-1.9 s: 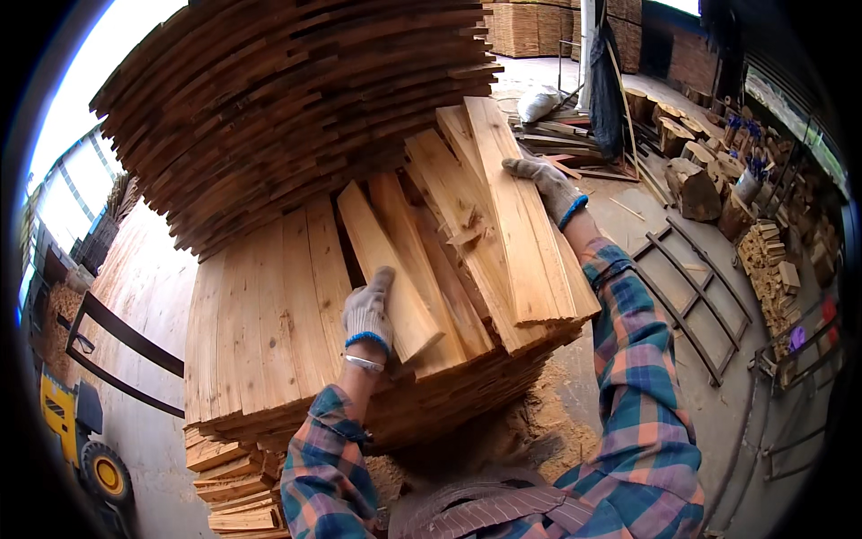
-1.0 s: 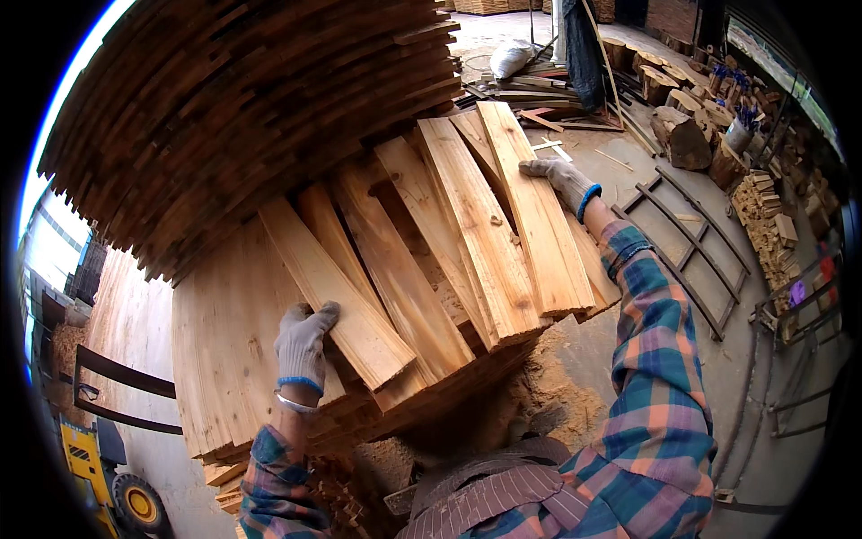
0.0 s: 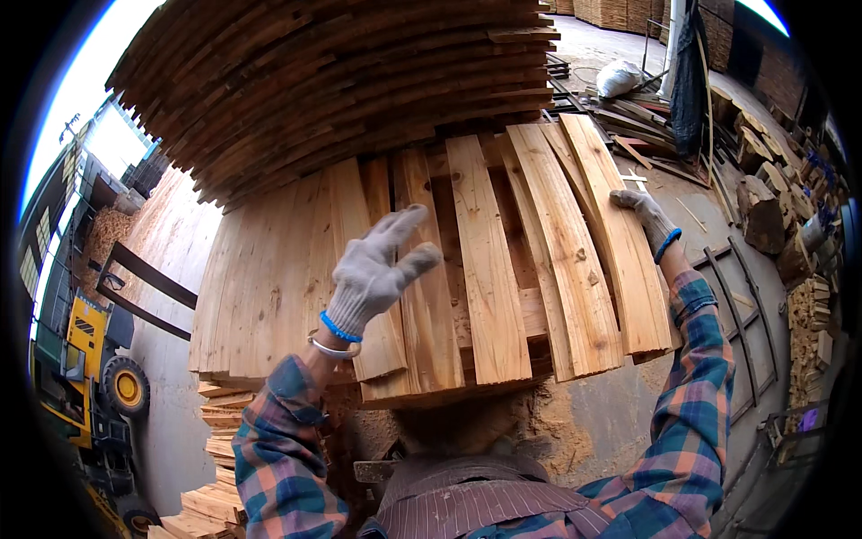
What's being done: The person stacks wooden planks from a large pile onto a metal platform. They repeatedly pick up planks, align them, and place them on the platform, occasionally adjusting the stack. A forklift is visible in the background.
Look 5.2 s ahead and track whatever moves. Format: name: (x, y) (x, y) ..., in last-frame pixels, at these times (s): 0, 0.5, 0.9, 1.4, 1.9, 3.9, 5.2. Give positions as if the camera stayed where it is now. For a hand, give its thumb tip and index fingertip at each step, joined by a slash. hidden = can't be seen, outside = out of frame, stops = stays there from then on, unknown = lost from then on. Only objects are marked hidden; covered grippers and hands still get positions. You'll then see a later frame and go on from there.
light wooden plank: (357, 256) (357, 256) (357, 256) (357, 256) (361, 280) (234, 363) (267, 355)
bunch of wooden planks: (620, 236) (561, 236) (551, 239) (549, 244) (560, 245) (543, 204) (543, 204)
narrow wooden plank: hidden hidden hidden hidden hidden (474, 410) (382, 259)
left hand: (441, 255)/(419, 214) (315, 285)/(301, 260) (316, 285)/(301, 263) (313, 288)/(303, 267) (355, 258)/(324, 231) (207, 353)/(227, 328) (253, 394)/(259, 385)
right hand: (624, 191)/(613, 191) (551, 190)/(543, 194) (518, 219)/(543, 179) (565, 206)/(560, 192) (511, 236)/(535, 192) (466, 402)/(489, 376) (508, 321)/(467, 245)

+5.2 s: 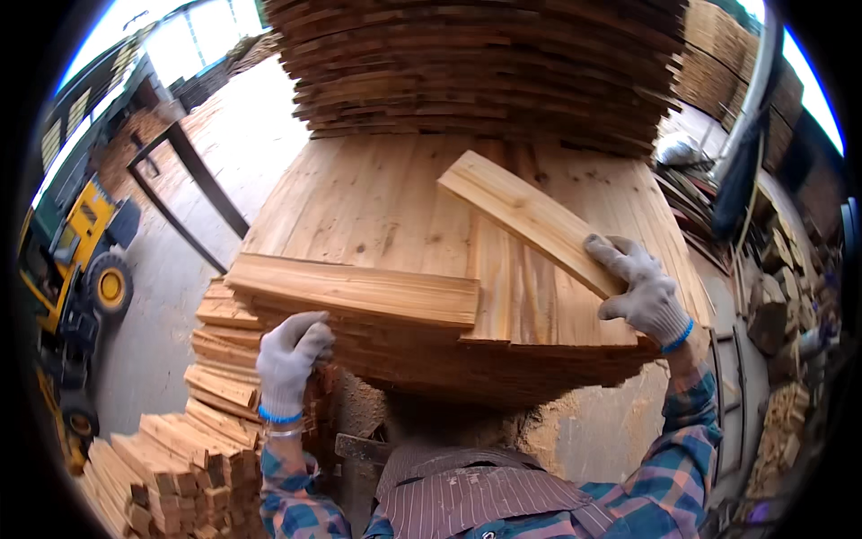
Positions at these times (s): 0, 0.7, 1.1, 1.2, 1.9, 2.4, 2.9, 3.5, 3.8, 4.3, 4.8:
light wooden plank: (353, 290) (353, 290) (353, 290) (353, 290) (353, 290) (353, 290) (309, 290) (312, 289) (307, 280) stops
narrow wooden plank: (545, 229) (644, 301) (680, 317) (676, 309) (701, 287) (596, 186) (374, 159) (366, 150) stops
left hand: (321, 325)/(323, 318) (512, 311)/(507, 289) (613, 368)/(610, 352) (620, 340)/(617, 337) (620, 327)/(621, 329) (396, 298)/(367, 229) (398, 330)/(385, 264) (403, 329)/(391, 275) (376, 315)/(369, 263) (362, 287)/(337, 257) (426, 342)/(402, 313)
right hand: (606, 312)/(596, 244) (630, 364)/(657, 311) (671, 372)/(680, 319) (670, 354)/(678, 308) (702, 311)/(705, 278) (628, 246)/(619, 188) (372, 173)/(374, 150) (391, 204)/(388, 182) (454, 230)/(446, 208) (535, 338)/(537, 295) (601, 456)/(607, 446)

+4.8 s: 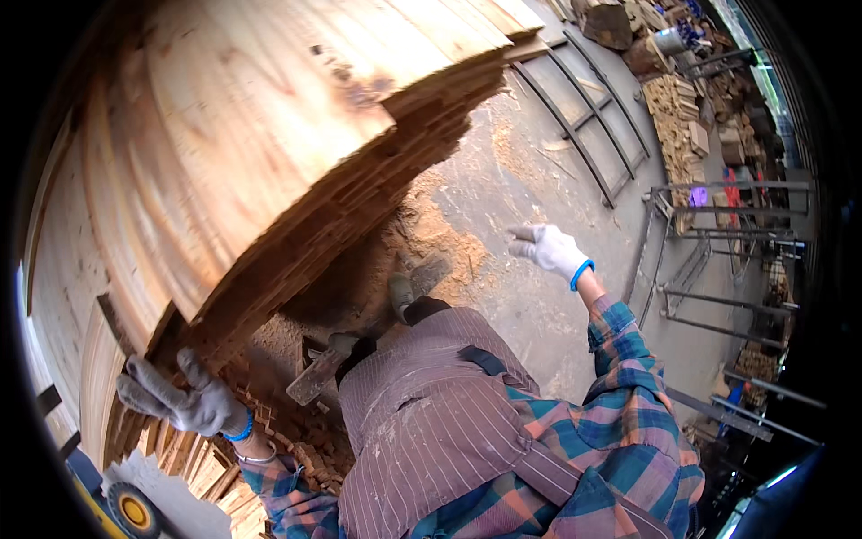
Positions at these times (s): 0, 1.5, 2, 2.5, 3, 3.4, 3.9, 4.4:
weathered wooden bench: (321, 375) (321, 375) (321, 375) (353, 338) (406, 340) (462, 311) (523, 282) (559, 238)
left hand: (177, 348)/(133, 353) (344, 326)/(338, 324) (408, 399)/(403, 397) (376, 360)/(378, 352) (398, 354)/(402, 345) (499, 308)/(493, 304) (533, 310)/(529, 309) (493, 366)/(489, 367)
right hand: (511, 249)/(512, 229) (443, 130)/(439, 113) (399, 251)/(384, 235) (424, 283)/(421, 267) (478, 296)/(476, 280) (509, 291)/(503, 280) (547, 283)/(546, 278) (570, 252)/(580, 241)

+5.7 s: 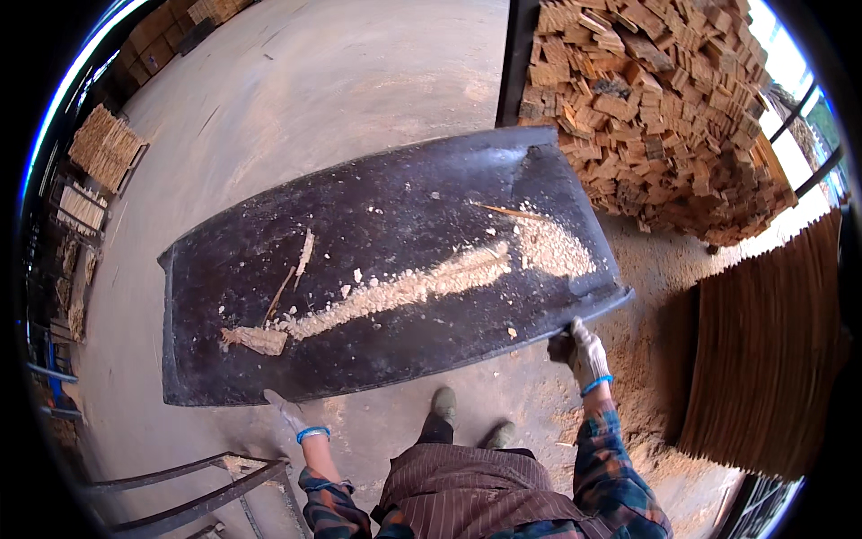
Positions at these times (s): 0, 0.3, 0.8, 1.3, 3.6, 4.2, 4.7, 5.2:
dark metal table: (391, 267) (356, 264) (386, 256) (379, 298) (646, 388) (718, 349) (720, 328) (730, 328)
left hand: (267, 388)/(283, 370) (259, 383)/(278, 368) (302, 305)/(324, 306) (298, 336)/(322, 335) (521, 316)/(532, 339) (651, 270)/(653, 296) (646, 305)/(633, 269) (663, 240)/(656, 266)
right hand: (573, 322)/(558, 331) (509, 254)/(521, 239) (360, 177)/(381, 172) (377, 207)/(383, 203) (731, 416)/(724, 425) (753, 380)/(757, 399) (752, 361)/(748, 369) (764, 344)/(759, 365)

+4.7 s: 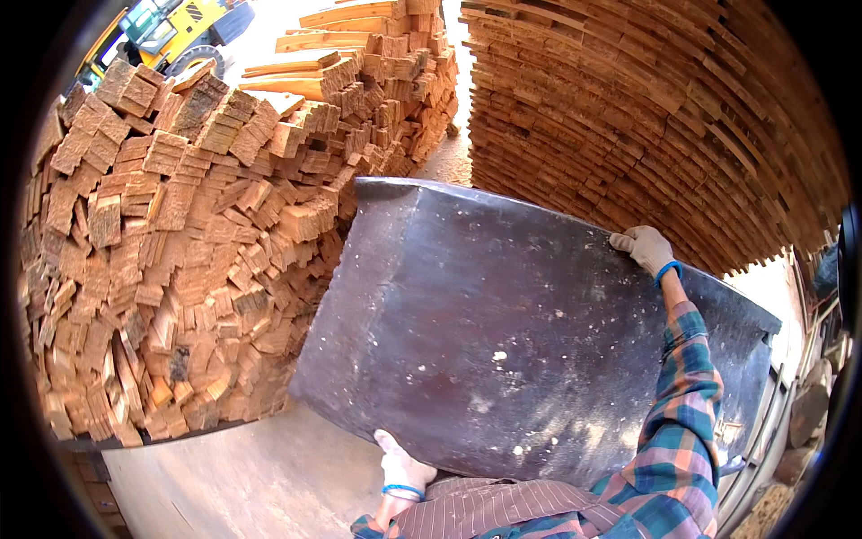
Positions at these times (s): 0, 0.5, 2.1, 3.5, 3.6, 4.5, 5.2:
weathered wooden bench: hidden hidden outside outside outside (672, 533) (606, 530)
dark metal table: (525, 337) (528, 341) (559, 304) (583, 331) (595, 329) (607, 276) (607, 276)
left hand: (425, 450)/(382, 434) (354, 406)/(390, 401) (361, 390)/(384, 378) (354, 389)/(370, 379) (357, 388)/(371, 375) (538, 519)/(535, 523) (596, 532)/(576, 524)
right hand: (620, 240)/(626, 244) (612, 217)/(633, 231) (655, 471)/(636, 462) (651, 466)/(648, 458) (650, 467)/(648, 459) outside/(647, 531) outside

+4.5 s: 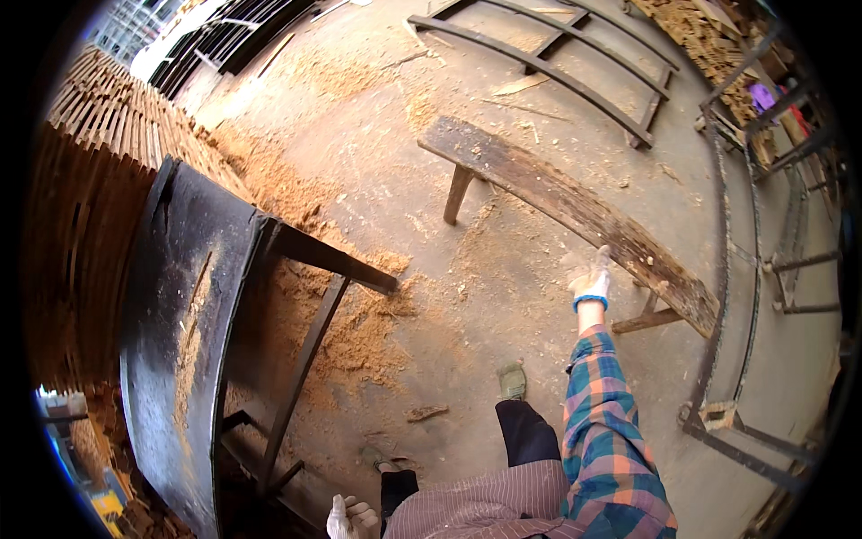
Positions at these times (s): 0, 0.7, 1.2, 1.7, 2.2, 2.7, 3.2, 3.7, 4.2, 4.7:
weathered wooden bench: (582, 213) (525, 340) (440, 449) (341, 446) (305, 503) (305, 503) (305, 503) (305, 503) hidden hidden
left hand: (334, 501)/(351, 500) (461, 404)/(454, 413) (371, 481)/(383, 466) (357, 529)/(360, 520) outside (209, 526)/(196, 525) (223, 521)/(210, 517) (206, 533)/(210, 529) outside unknown
right hand: (602, 246)/(577, 247) (612, 367)/(594, 360) (497, 427)/(492, 419) (356, 448)/(360, 442) (248, 486)/(217, 458) (248, 459)/(212, 420) (245, 471)/(225, 433) (255, 465)/(255, 432) (141, 457)/(142, 429) (106, 388)/(108, 367)

